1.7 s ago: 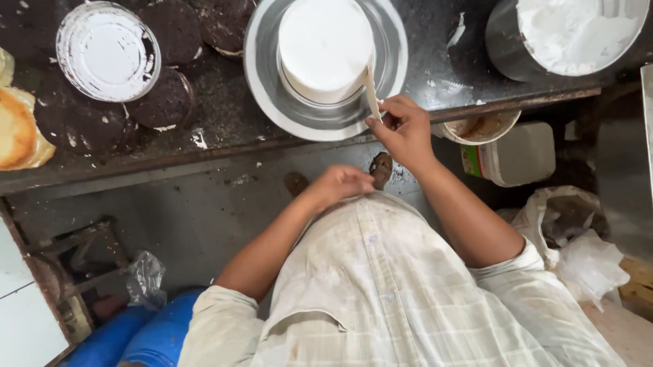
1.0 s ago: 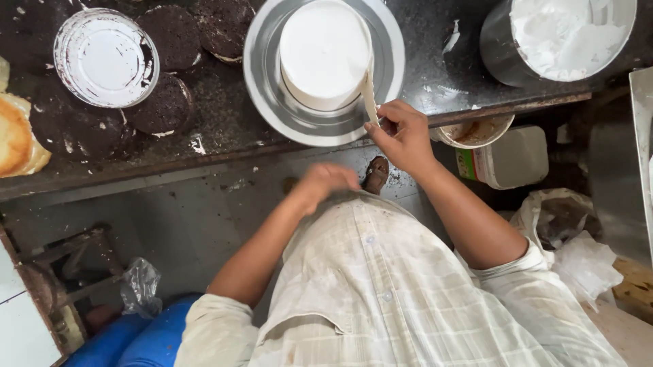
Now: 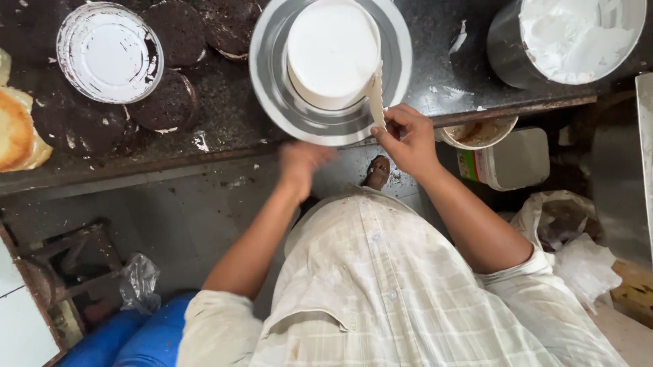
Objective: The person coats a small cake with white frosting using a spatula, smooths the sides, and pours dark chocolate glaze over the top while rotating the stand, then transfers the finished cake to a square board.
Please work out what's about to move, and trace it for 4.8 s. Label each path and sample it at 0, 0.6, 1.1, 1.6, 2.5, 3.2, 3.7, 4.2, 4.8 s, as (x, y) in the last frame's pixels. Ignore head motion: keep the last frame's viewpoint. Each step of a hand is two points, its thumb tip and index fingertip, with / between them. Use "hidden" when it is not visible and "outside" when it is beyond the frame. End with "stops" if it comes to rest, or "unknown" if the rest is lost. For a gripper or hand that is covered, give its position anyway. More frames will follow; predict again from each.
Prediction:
white triangular serrated scraper: (375, 98) (379, 98) (379, 102) (473, 96) (380, 86) (376, 99) (373, 102) (380, 100) (381, 107)
left hand: (298, 142)/(305, 143) (281, 123)/(289, 124) (346, 178)/(352, 172) (282, 143)/(285, 127) (321, 161)/(323, 157) (251, 114)/(256, 121) (325, 157)/(326, 157) (295, 140)/(301, 138) (284, 139)/(292, 140)
right hand: (376, 132)/(377, 119) (381, 130)/(382, 119) (381, 133)/(381, 123) (490, 134)/(489, 117) (385, 117)/(386, 98) (373, 134)/(377, 109) (373, 140)/(379, 116) (378, 137)/(381, 115) (377, 144)/(381, 120)

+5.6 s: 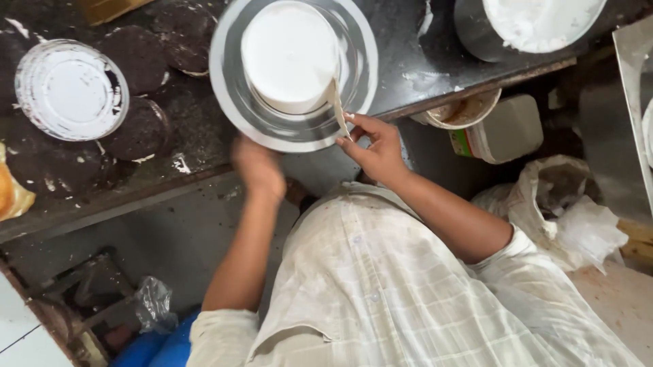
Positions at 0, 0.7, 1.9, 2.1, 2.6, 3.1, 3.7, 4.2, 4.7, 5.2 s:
white triangular serrated scraper: (338, 106) (338, 108) (392, 64) (357, 64) (354, 84) (354, 88) (355, 89) (385, 118) (417, 75) (407, 46)
left hand: (271, 137)/(287, 135) (304, 174)/(310, 173) (206, 39)/(209, 41) (271, 122)/(286, 122) (228, 117)/(218, 110) (208, 54)/(213, 53) (240, 142)/(243, 134) (238, 131)/(248, 121) (234, 121)/(250, 115) (283, 146)/(291, 149)
right hand: (340, 142)/(342, 114) (342, 146)/(344, 118) (409, 98)/(406, 78) (379, 96)/(371, 84) (364, 118)/(360, 97) (363, 123)/(360, 103) (364, 124)/(363, 104) (417, 137)/(409, 127) (436, 98)/(440, 75) (354, 25)/(359, 13)

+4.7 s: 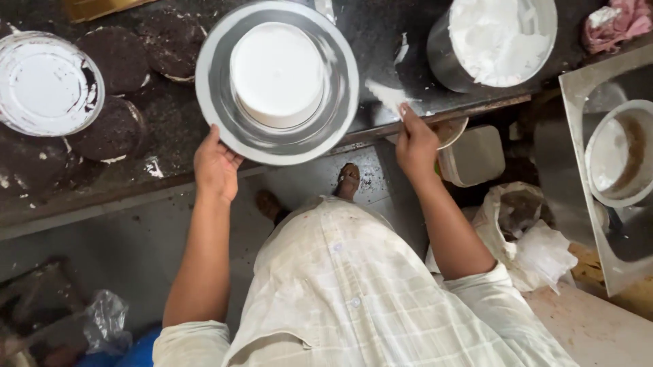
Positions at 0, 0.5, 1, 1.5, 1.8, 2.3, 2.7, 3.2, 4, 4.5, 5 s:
white triangular serrated scraper: (388, 97) (377, 75) stops
long black-handled icing spatula: (325, 12) (325, 12) (386, 14) (533, 106) (436, 43) (509, 149) (444, 114) (478, 63) (431, 100) (442, 88) (506, 157)
left hand: (211, 126)/(228, 122) (259, 154)/(266, 158) (381, 155)/(357, 128) (425, 170)/(405, 166) (380, 150)/(378, 142) (409, 212)/(400, 184) (380, 200)/(373, 182) (429, 147)/(407, 134) (393, 168)/(373, 157) (408, 174)/(409, 168) (421, 208)/(408, 186)
right hand: (405, 120)/(408, 99) (334, 48)/(339, 37) (380, 53)/(383, 52) (556, 5)/(553, 10) (520, 53)/(505, 43) (534, 141)/(542, 143) (526, 89)/(528, 76) (464, 120)/(466, 88) (430, 116)/(485, 52) (433, 124)/(435, 101) (514, 93)/(513, 90)

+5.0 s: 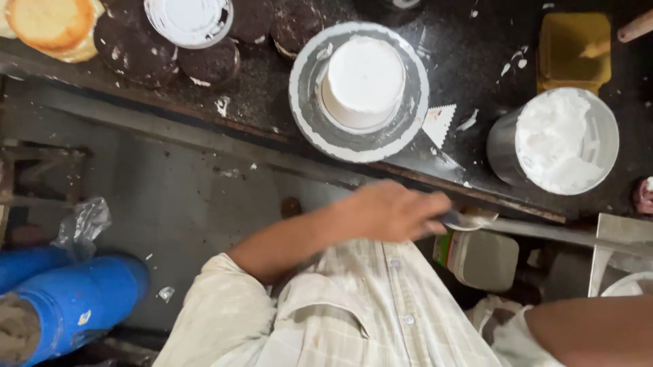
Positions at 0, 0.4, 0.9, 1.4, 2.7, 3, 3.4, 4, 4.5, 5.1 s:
long black-handled icing spatula: (531, 230) (495, 128) (440, 112) (380, 89) (460, 104) (429, 88) (377, 91) (433, 126) (428, 80) (415, 89)
left hand: (437, 226)/(434, 204) (424, 192)/(416, 164) (326, 150)/(325, 149) (347, 173)/(347, 176) (320, 145)/(316, 143) (324, 147)/(312, 134) (329, 156)/(322, 159) (369, 180)/(360, 190) (353, 140)/(337, 126) (325, 147)/(317, 139)
right hand: (558, 196)/(558, 194) (454, 177)/(476, 145) (450, 169)/(455, 148) (393, 138)/(394, 118) (458, 161)/(465, 145) (436, 138)/(442, 125) (399, 138)/(399, 126) (547, 163)/(544, 149) (422, 150)/(432, 127) (420, 138)/(428, 126)

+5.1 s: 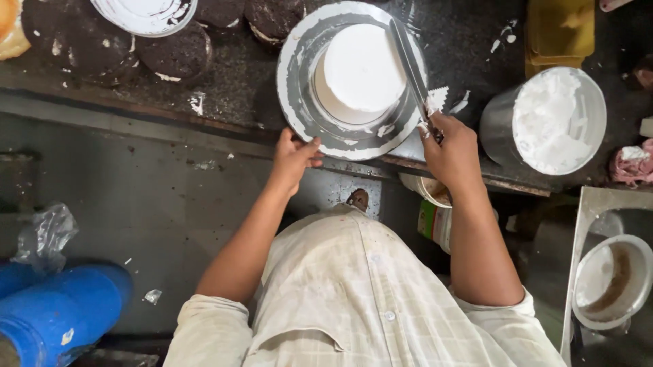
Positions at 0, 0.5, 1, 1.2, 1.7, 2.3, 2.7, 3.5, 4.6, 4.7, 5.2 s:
long black-handled icing spatula: (413, 76) (431, 71) (439, 99) (455, 74) (424, 76) (386, 86) (501, 211) (444, 81) (488, 148) (514, 218) (452, 81)
left hand: (317, 140)/(306, 131) (408, 177)/(410, 161) (383, 177)/(378, 173) (399, 171)/(385, 169) (303, 135)/(284, 110) (347, 171)/(339, 156) (397, 218)/(381, 202) (303, 132)/(293, 123) (401, 202)/(398, 189) (398, 218)/(386, 204) (395, 179)/(387, 171)
right hand: (420, 129)/(427, 115) (445, 120)/(443, 112) (533, 155)/(541, 133) (417, 147)/(443, 106) (431, 131)/(438, 117) (389, 129)/(383, 113) (470, 143)/(470, 133) (440, 137)/(451, 123) (426, 145)/(418, 140) (488, 139)/(480, 131) (419, 147)/(427, 113)

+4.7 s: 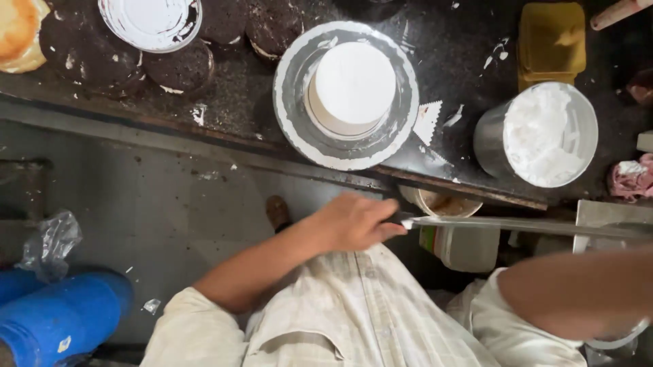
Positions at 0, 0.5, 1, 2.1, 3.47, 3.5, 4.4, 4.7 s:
long black-handled icing spatula: (515, 225) (451, 90) (421, 94) (369, 159) (439, 129) (441, 127) (284, 185) (29, 326)
left hand: (399, 225)/(386, 211) (396, 186)/(388, 179) (313, 157)/(301, 141) (350, 197)/(349, 180) (390, 208)/(384, 200) (392, 208)/(385, 202) (284, 271)/(282, 254) outside/(139, 366)
right hand: (489, 148)/(481, 140) (418, 155)/(426, 122) (430, 146)/(436, 134) (372, 182)/(361, 162) (558, 186)/(596, 178) (559, 187)/(597, 178) (394, 207)/(390, 199) (166, 283)/(154, 276)

